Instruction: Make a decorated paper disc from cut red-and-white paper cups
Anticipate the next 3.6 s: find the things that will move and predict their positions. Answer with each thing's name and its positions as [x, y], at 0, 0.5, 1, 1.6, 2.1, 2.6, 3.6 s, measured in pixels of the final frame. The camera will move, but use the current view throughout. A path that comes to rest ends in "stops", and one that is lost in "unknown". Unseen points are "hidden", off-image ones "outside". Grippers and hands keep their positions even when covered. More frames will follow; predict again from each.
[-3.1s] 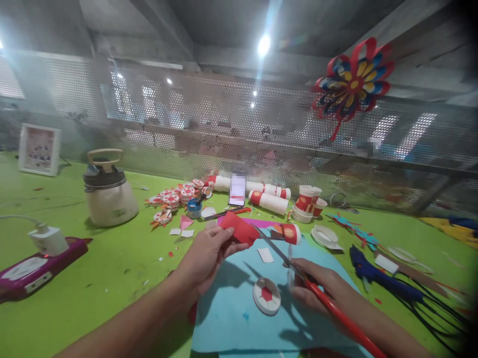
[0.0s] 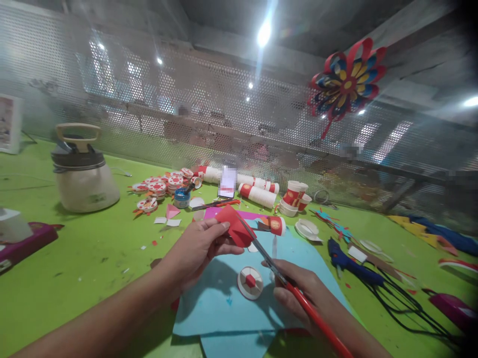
red paper cup piece: [235, 227] [235, 227] [234, 228] [233, 229] [238, 234] [239, 236] [241, 240]

